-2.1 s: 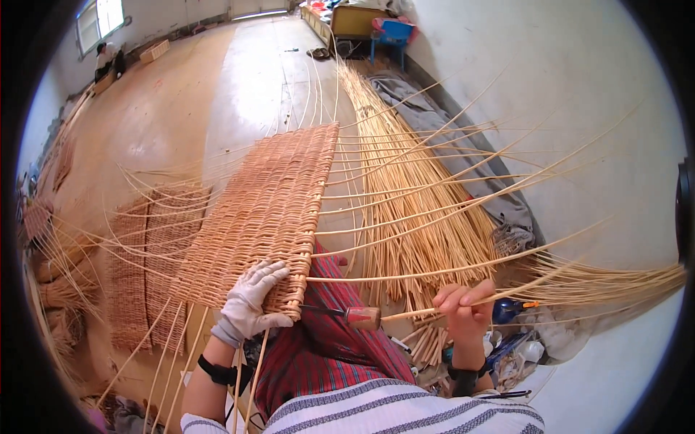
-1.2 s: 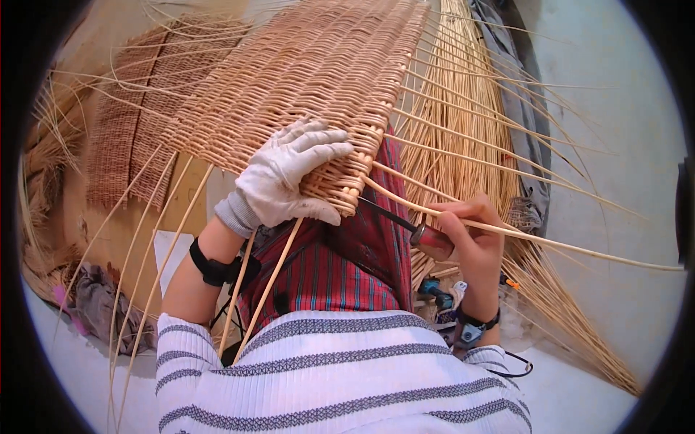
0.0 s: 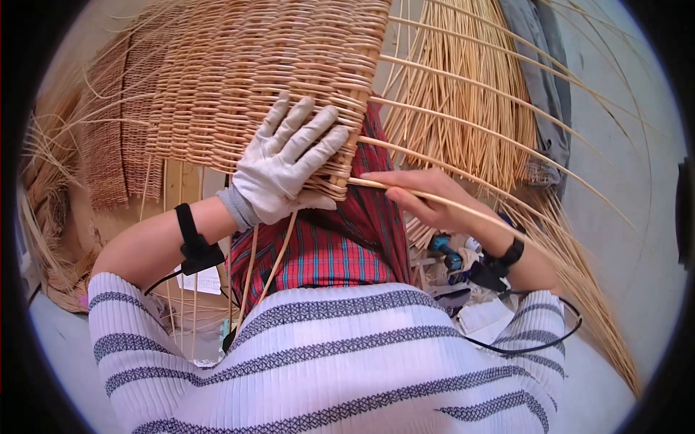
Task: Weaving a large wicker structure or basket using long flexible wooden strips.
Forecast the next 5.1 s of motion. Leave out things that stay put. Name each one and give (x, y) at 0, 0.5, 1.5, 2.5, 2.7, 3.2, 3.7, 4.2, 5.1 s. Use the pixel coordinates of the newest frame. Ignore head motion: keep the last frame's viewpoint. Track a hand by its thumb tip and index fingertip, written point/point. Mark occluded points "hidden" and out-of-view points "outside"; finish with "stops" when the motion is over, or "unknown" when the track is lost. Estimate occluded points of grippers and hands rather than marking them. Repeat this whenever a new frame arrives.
large woven wicker panel with protruding stakes: (274, 74) (271, 71) (268, 74) (269, 45) (265, 52) (278, 54) (285, 40) (265, 39) (287, 55)
long wicker rod: (478, 215) (492, 225) (484, 220) (513, 199) (509, 175) (570, 161) (568, 166) (579, 167) (494, 270)
wooden-handled knife: (404, 212) (400, 210) (439, 225) (368, 178) (425, 196) (370, 174) (374, 170) (380, 281) (410, 219)
left hand: (330, 206)/(344, 131) (331, 214)/(336, 127) (334, 209)/(327, 126) (339, 197)/(331, 155) (336, 194)/(323, 157) (318, 185)/(321, 155) (312, 190)/(323, 153) (314, 218)/(349, 146) (304, 272)/(333, 220)
right hand: (385, 198)/(364, 179) (401, 191)/(382, 174) (422, 238)/(420, 208) (401, 118)/(389, 140) (453, 167)/(419, 160) (341, 189)/(355, 141) (340, 188)/(348, 145) (378, 270)/(383, 247) (411, 217)/(411, 186)

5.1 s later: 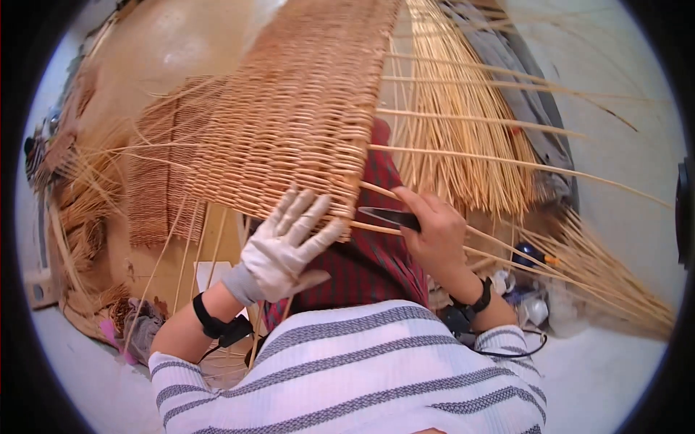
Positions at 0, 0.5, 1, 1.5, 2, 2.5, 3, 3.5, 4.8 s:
large woven wicker panel with protruding stakes: (299, 109) (290, 112) (293, 110) (300, 89) (303, 73) (304, 65) (290, 76) (287, 73) (285, 75)
long wicker rod: (489, 256) (465, 280) (457, 284) (431, 281) (397, 271) (396, 250) hidden hidden hidden
wooden-handled knife: (400, 218) (397, 237) (411, 160) (404, 132) (419, 40) (430, 9) (350, 45) (277, 161) (277, 165)
left hand: (319, 278)/(338, 223) (312, 271)/(332, 251) (309, 266)/(331, 250) (313, 271)/(329, 255) (312, 276)/(324, 255) (308, 266)/(316, 246) (313, 263)/(328, 238) (313, 263)/(327, 238) (313, 268)/(331, 245)
right hand: (406, 224)/(398, 193) (391, 241)/(378, 221) (412, 185)/(393, 156) (401, 128)/(396, 99) (418, 46)/(411, 37) (422, 13)/(428, 1) (345, 57)/(343, 41) (273, 176)/(262, 158) (271, 181)/(265, 164)

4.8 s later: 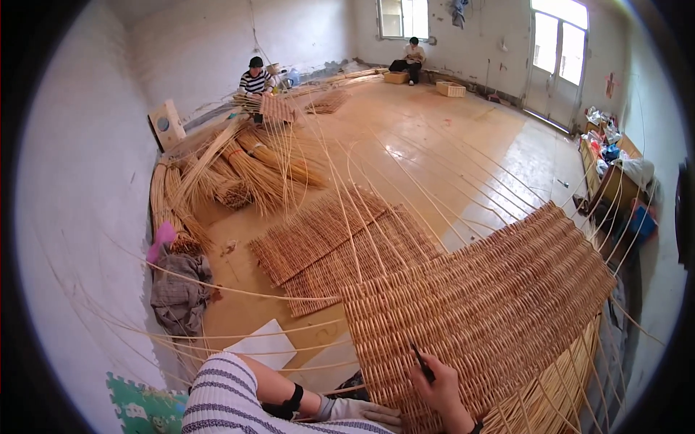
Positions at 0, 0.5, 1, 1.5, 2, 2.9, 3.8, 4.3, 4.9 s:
large woven wicker panel with protruding stakes: (478, 309) (475, 310) (475, 310) (470, 318) (469, 330) (465, 325) (469, 319) stops
wooden-handled knife: (424, 365) (426, 365) (427, 364) (400, 375) (428, 265) (419, 250) (446, 242) (440, 255) (435, 263)
left hand: (369, 431)/(393, 429) (371, 430)/(393, 430) (373, 432)/(390, 433) outside (375, 422)/outside (385, 223)/(389, 219) (392, 230)/(391, 222) (395, 236)/(389, 224) (395, 236)/(404, 231)
right hand: (411, 371)/(417, 356) (412, 370)/(419, 356) (414, 368)/(419, 352) (403, 385)/(409, 348) (445, 253)/(430, 223) (400, 253)/(405, 256) (432, 242)/(426, 249) (421, 242)/(420, 265) (416, 248)/(415, 266)

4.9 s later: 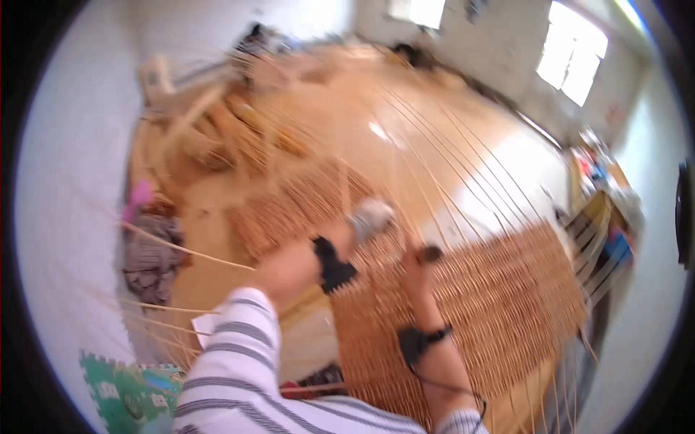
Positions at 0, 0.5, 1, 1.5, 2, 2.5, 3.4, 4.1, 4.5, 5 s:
large woven wicker panel with protruding stakes: (456, 320) (463, 312) (467, 311) (461, 312) (458, 318) (462, 312) (469, 309) (474, 305) (468, 311) (468, 313)
wooden-handled knife: (427, 255) (416, 259) (433, 256) (426, 254) (423, 256) (418, 256) (411, 257) (403, 263) (376, 272) (409, 249)
left hand: (386, 221)/(395, 216) (412, 212)/(422, 201) (390, 256)/(381, 238) (390, 261)/(386, 255) (390, 261)/(387, 259) (389, 263)/(384, 259) (386, 262)/(382, 258) (384, 264)/(376, 260) (370, 273)/(372, 255) (377, 267)/(372, 255)
right hand: (409, 237)/(406, 255) (399, 240)/(398, 257) (418, 236)/(411, 255) (410, 238)/(404, 255) (404, 241)/(400, 260) (402, 241)/(397, 257) (395, 240)/(394, 257) (385, 248)/(395, 242) (360, 281)/(354, 249) (387, 243)/(390, 228)

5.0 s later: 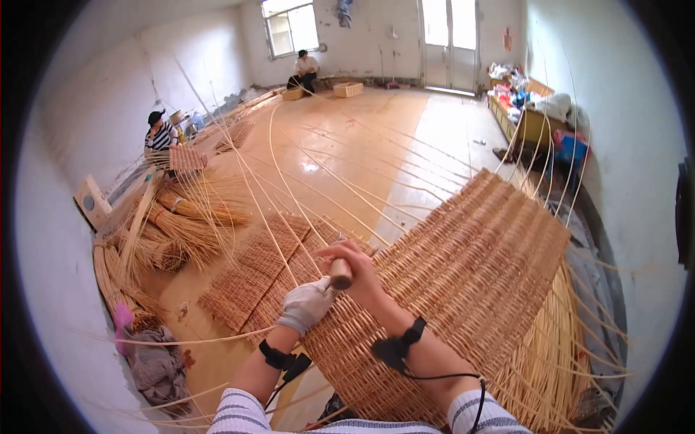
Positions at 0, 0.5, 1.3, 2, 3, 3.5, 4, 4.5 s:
large woven wicker panel with protruding stakes: (440, 291) (437, 309) (458, 291) (445, 299) (399, 236) (333, 101) (467, 197) (434, 293)
wooden-handled knife: (341, 267) (548, 361) (507, 396) (505, 397) (477, 325) (417, 237) (564, 309) (638, 165)
left hand: (333, 293)/(326, 285) (337, 289)/(325, 277) (337, 288)/(324, 271) (336, 295)/(324, 278) (250, 217)/(250, 212) (156, 123)/(157, 110) (243, 156)/(246, 113) (200, 271)/(179, 249)
right hand: (320, 272)/(314, 258) (524, 367)/(532, 344) (503, 397)/(511, 384) (505, 396)/(511, 386) (481, 325)/(490, 322) (415, 231)/(420, 212) (576, 289)/(567, 290) (625, 166)/(629, 156)

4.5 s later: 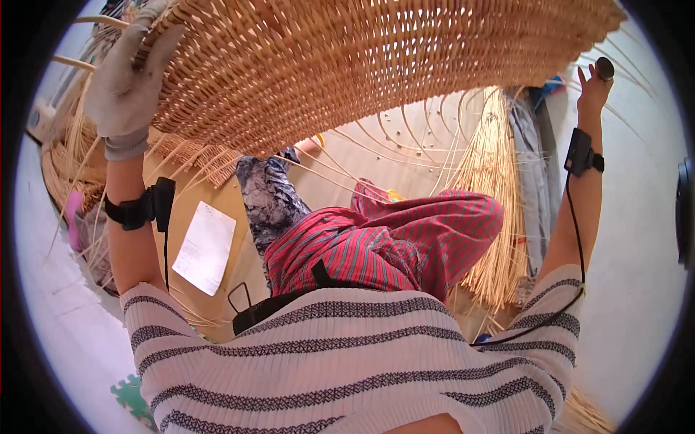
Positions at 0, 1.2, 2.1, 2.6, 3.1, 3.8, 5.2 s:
large woven wicker panel with protruding stakes: (347, 54) (421, 101) (404, 111) (407, 113) (435, 89) (409, 98) (370, 85)
wooden-handled knife: (603, 69) (542, 122) (507, 208) hidden hidden hidden hidden
left hand: (162, 46)/(153, 19) (189, 85)/(185, 64) (212, 91)/(196, 95) (205, 87)/(199, 84) (481, 92)/(494, 63) (514, 85)/(496, 61) (237, 91)/(225, 76)
right hand: (586, 62)/(594, 58) (539, 121)/(549, 119) (509, 212)/(509, 216) (525, 161)/(529, 157) (532, 62)/(527, 67) (499, 49)/(502, 64) (522, 60)/(526, 50)

